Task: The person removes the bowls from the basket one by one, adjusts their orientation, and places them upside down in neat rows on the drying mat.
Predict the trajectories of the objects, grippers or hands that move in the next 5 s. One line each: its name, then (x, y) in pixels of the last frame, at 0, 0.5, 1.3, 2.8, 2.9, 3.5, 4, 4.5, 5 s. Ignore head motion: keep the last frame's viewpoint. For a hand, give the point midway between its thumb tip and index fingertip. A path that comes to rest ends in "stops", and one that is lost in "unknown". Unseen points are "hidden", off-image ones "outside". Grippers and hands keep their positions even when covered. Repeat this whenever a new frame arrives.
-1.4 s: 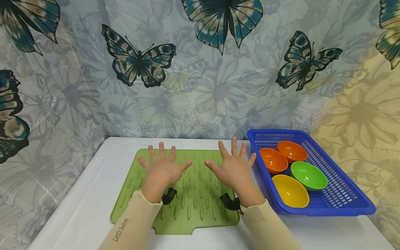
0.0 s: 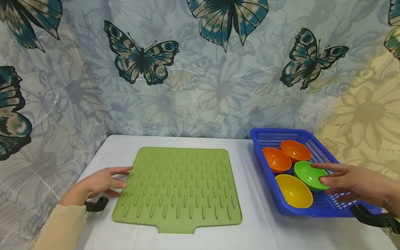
yellow plastic bowl: (294, 191) (294, 191) (294, 191) (296, 184) (297, 183) (300, 175) (284, 166) (256, 164) (232, 164)
left hand: (134, 177) (132, 184) (131, 184) (131, 184) (131, 185) (131, 185) (131, 185) (131, 185) (169, 159)
right hand: (324, 171) (318, 184) (308, 186) (313, 185) (313, 182) (312, 173) (299, 165) (272, 162) (250, 162)

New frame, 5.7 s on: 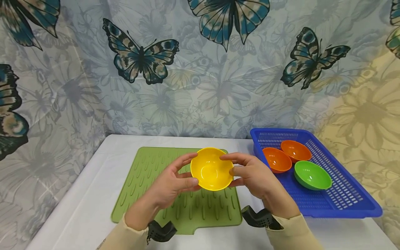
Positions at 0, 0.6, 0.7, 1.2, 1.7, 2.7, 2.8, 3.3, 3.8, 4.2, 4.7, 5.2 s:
yellow plastic bowl: (212, 169) (208, 167) (207, 166) (199, 160) (200, 160) (211, 179) (211, 181) (212, 181) (212, 174) (208, 175) (205, 174) (203, 172)
left hand: (204, 168) (201, 166) (200, 165) (194, 161) (199, 166) (207, 199) (208, 201) (212, 204) (211, 174) (206, 169) (204, 169) (201, 167)
right hand: (230, 165) (226, 164) (227, 161) (238, 149) (231, 153) (226, 167) (224, 168) (223, 171) (226, 164) (222, 164) (218, 165) (215, 167)

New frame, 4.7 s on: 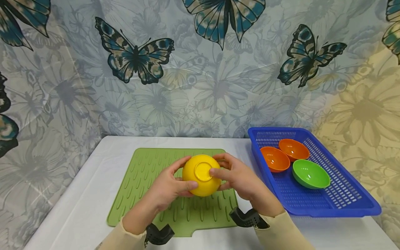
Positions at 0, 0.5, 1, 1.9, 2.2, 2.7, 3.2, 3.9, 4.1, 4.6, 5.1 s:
yellow plastic bowl: (202, 175) (199, 172) (194, 171) (154, 150) (148, 152) (144, 154) (144, 155) (146, 155) stops
left hand: (200, 169) (197, 168) (193, 167) (153, 145) (147, 148) (143, 149) (144, 151) (146, 153) stops
right hand: (215, 165) (212, 168) (206, 166) (165, 146) (159, 149) (157, 150) (158, 151) (160, 152) (165, 148) (172, 137) (203, 117)

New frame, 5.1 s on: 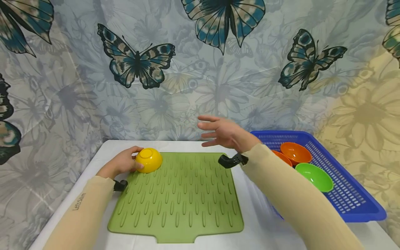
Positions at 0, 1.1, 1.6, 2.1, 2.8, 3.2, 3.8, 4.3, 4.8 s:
right hand: (204, 121) (330, 145) (340, 161) (333, 166) (320, 171) (324, 177) (331, 180) (327, 178) (332, 171)

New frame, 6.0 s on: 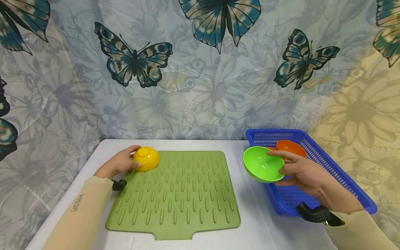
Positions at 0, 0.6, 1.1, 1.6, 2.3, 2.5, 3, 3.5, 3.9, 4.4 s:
green plastic bowl: (264, 165) (241, 169) (227, 173) (215, 179) (210, 178) (208, 177) (206, 174) (210, 181) (212, 191) (212, 197)
left hand: (146, 156) (156, 150) (198, 169) (209, 178) (206, 177) (204, 177) (206, 181) (208, 200) (213, 213) (212, 224)
right hand: (278, 162) (255, 166) (242, 171) (230, 176) (228, 174) (237, 162) (237, 168) (234, 170) (231, 177) (225, 187)

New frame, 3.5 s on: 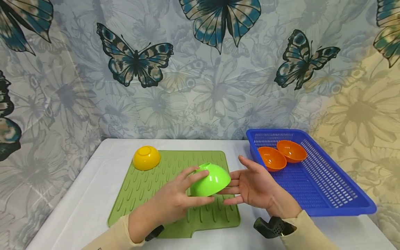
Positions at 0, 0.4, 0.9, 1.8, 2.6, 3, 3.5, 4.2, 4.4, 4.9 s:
green plastic bowl: (209, 180) (212, 190) (212, 196) (212, 191) (209, 191) (207, 189) (208, 167) (213, 158) stops
left hand: (208, 199) (212, 212) (212, 223) (213, 186) (211, 187) (209, 185) (210, 164) (216, 154) stops
right hand: (234, 169) (231, 176) (225, 186) (227, 184) (222, 186) (218, 185) (219, 164) (223, 155) stops

